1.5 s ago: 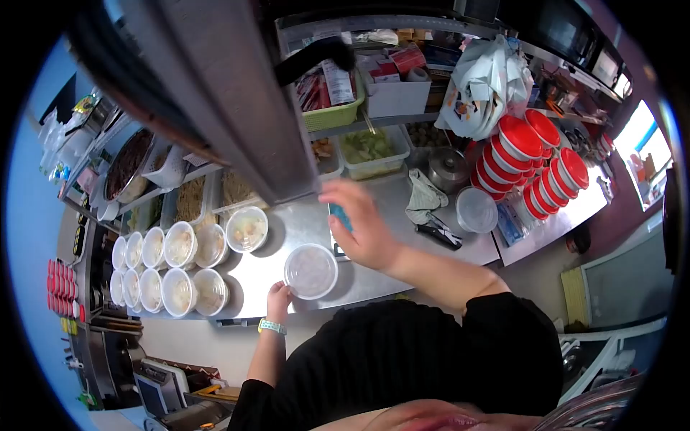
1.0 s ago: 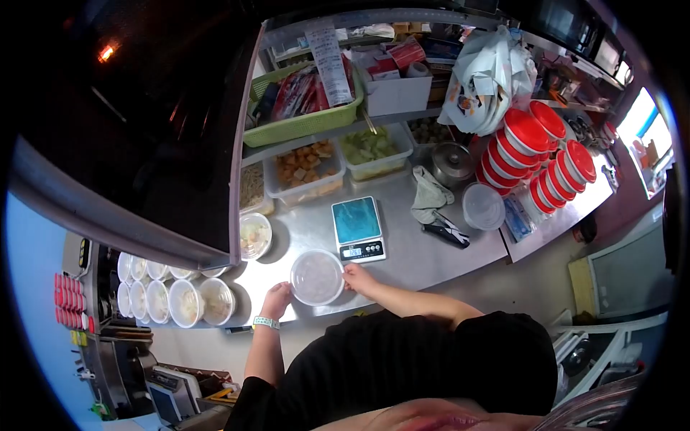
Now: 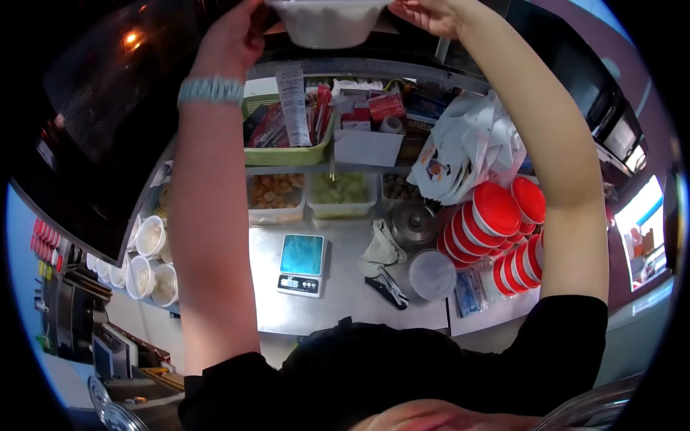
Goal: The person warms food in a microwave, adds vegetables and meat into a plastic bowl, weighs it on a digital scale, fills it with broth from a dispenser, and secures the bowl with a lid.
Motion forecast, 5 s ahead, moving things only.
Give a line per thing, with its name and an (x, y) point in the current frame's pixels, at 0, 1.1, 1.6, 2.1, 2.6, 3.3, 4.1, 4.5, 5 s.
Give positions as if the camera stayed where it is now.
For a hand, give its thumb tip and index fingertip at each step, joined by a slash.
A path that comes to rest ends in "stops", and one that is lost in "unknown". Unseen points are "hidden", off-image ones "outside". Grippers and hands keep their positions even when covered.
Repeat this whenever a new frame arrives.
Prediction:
microwave door: (92, 135) (125, 97) outside (310, 6) (303, 4) (303, 4) hidden hidden hidden
lidded plastic food bowl: (328, 19) (349, 0) hidden hidden hidden hidden hidden hidden hidden
printed order receipt: hidden hidden hidden hidden hidden hidden (537, 143) (566, 177) (487, 271)
left hand: (257, 2)/(258, 7) (130, 196)/(109, 179) (443, 60)/(430, 19) (431, 53)/(423, 19) (429, 60)/(427, 27) (555, 272)/(576, 241) (485, 286)/(487, 281) (505, 274)/(507, 263) (478, 295)/(473, 290)
right hand: outside (520, 4)/outside outside (494, 36)/(489, 18) (472, 71)/(489, 53) (542, 361)/(547, 356) (542, 151)/(538, 129) (574, 173)/(572, 163) (507, 249)/(494, 228)

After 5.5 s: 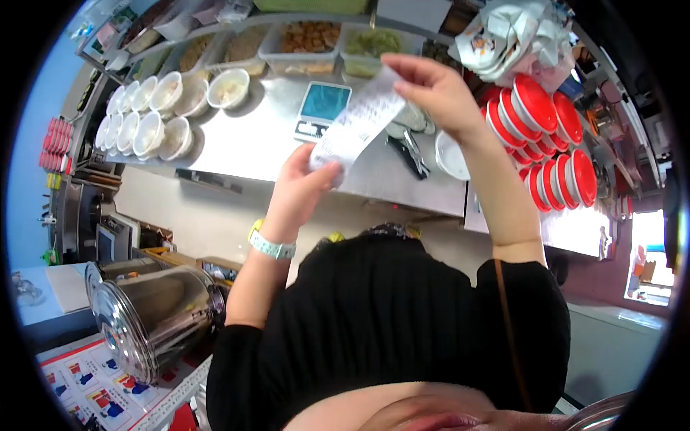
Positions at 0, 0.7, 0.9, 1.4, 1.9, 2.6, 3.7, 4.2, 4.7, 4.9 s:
printed order receipt: (357, 122) (340, 137) (337, 128) (338, 89) (307, 89) (273, 4) outside outside outside outside
left hand: (333, 168)/(331, 154) (287, 161)/(293, 154) (284, 159)/(287, 164) (328, 106)/(322, 116) (280, 108)/(281, 99) (280, 32)/(294, 25) outside outside outside outside
right hand: (396, 89)/(384, 62) (394, 132)/(379, 126) (385, 125)/(370, 121) (357, 84)/(340, 69) (337, 85)/(337, 93) outside outside outside outside outside

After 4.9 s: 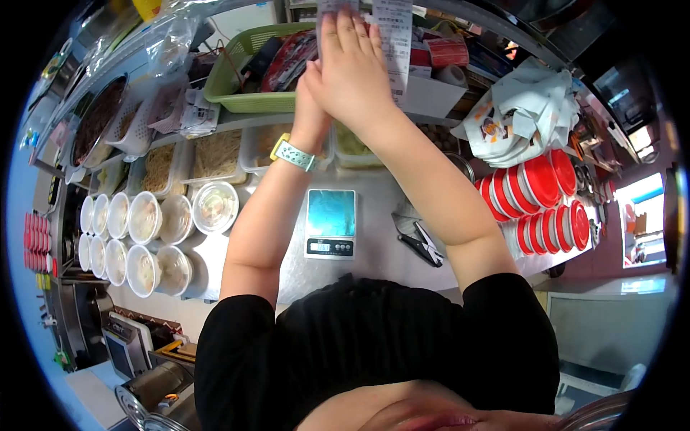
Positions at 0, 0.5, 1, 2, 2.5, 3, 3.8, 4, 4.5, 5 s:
printed order receipt: (335, 15) (335, 45) (339, 66) stops
plastic bowl of vegetables: (215, 207) (215, 207) (215, 207) (214, 208) (254, 262) (255, 261) (230, 251) (262, 240) (282, 227) (326, 224)
clear plastic lid: (213, 206) (213, 206) (213, 206) (215, 204) (258, 258) (269, 257) (263, 218) stops
handful of fried tofu pieces: hidden hidden hidden hidden hidden hidden (268, 155) (279, 152) (275, 156) (322, 206)
left hand: (328, 69)/(341, 64) (329, 64)/(328, 57) (364, 227)/(384, 214) (215, 231)/(220, 227) (223, 263)/(227, 261) (231, 262)/(232, 264) (217, 276)/(217, 276) (243, 261)/(241, 263) (260, 246)/(259, 249) (301, 233)/(298, 235)
right hand: (313, 58)/(325, 15) (362, 168)/(361, 162) (360, 230)/(354, 203) (315, 249)/(309, 252) (254, 242)/(257, 231) (264, 256)/(267, 245) (271, 157)/(272, 156) (278, 168)/(281, 165) (279, 168)/(279, 162) (324, 204)/(322, 195)

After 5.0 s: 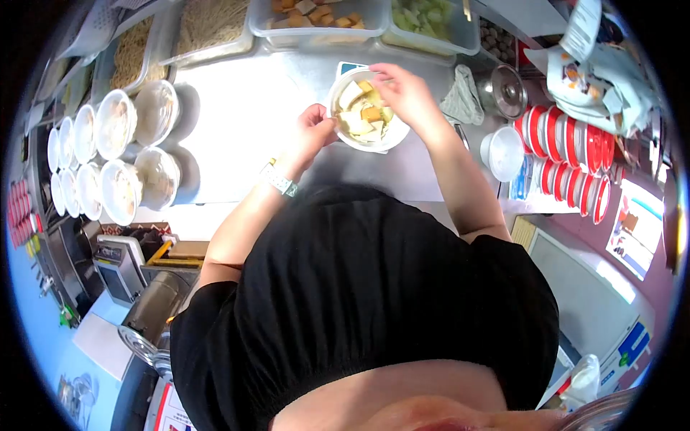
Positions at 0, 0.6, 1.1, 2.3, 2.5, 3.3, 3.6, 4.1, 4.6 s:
plastic bowl of vegetables: (369, 110) (377, 93) (376, 103) stops
digital kitchen scale: (350, 71) (350, 71) (363, 135) (364, 124) stops
left hand: (335, 119)/(331, 121) (333, 99)/(334, 97) (332, 129)/(340, 125) outside outside unknown
right hand: (376, 86)/(373, 73) (402, 142)/(401, 133) (386, 157)/(392, 139) (391, 176)/(386, 149) (393, 179)/(392, 151) (319, 181)/(320, 180) (309, 188)/(310, 186) (313, 173)/(313, 173) (301, 175)/(302, 180)

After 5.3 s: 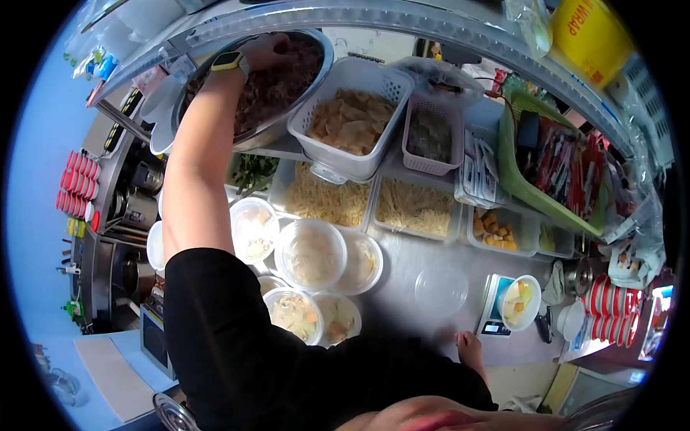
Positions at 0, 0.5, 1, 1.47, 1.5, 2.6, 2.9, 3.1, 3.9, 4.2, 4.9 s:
handful of sliced meat: hidden hidden (289, 47) (241, 45) (241, 46) (242, 57) (272, 112) (355, 179) (532, 306) (531, 307) (525, 311)
left hand: (293, 62)/(294, 41) (299, 64)/(303, 40) (293, 56)/(298, 39) (251, 43)/(248, 26) (249, 44)/(245, 27) (228, 51)/(233, 45) (260, 86)/(287, 80) (338, 153)/(370, 153) (533, 304)/(538, 292) (532, 308)/(535, 294) (532, 309)/(535, 294)
right hand: (461, 336)/(457, 338) (463, 339)/(458, 340) (465, 339)/(461, 339) (466, 339)/(462, 339) (466, 338)/(462, 339) (468, 345)/(465, 344) (466, 346)/(465, 344) (473, 349)/(470, 347) (541, 308)/(542, 295) (534, 313)/(540, 293) (536, 311)/(535, 303)

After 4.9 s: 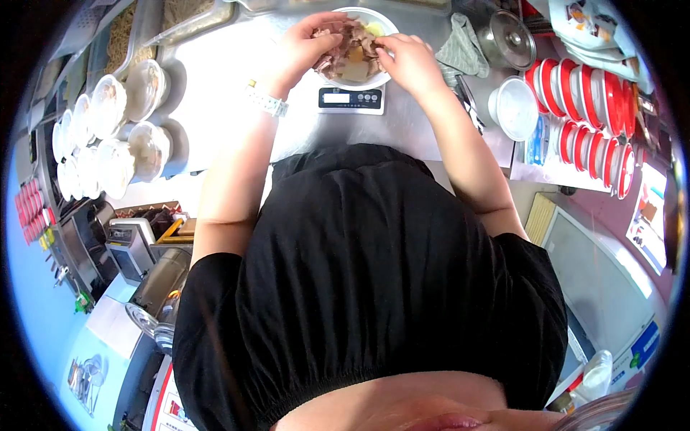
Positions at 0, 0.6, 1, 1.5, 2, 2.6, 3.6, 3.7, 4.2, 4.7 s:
handful of sliced meat: (343, 48) (290, 38) (271, 48) (332, 47) (336, 46) (308, 39) (265, 71) (270, 64) (312, 41) (340, 33)
left hand: (339, 37)/(345, 16) (282, 17)/(298, 13) (262, 24)/(274, 23) (326, 24)/(333, 16) (326, 21)/(325, 16) (298, 20)/(303, 15) (247, 55)/(254, 46) (248, 50)/(258, 37) (302, 15)/(308, 12) (304, 19)/(315, 12)
right hand: (383, 51)/(380, 41) (378, 45)/(376, 26) (365, 62)/(358, 52) (352, 36)/(341, 33) (379, 30)/(377, 23) (372, 52)/(371, 38) (362, 51)/(352, 39) (363, 43)/(350, 38) (320, 52)/(313, 30) (375, 5)/(358, 8)

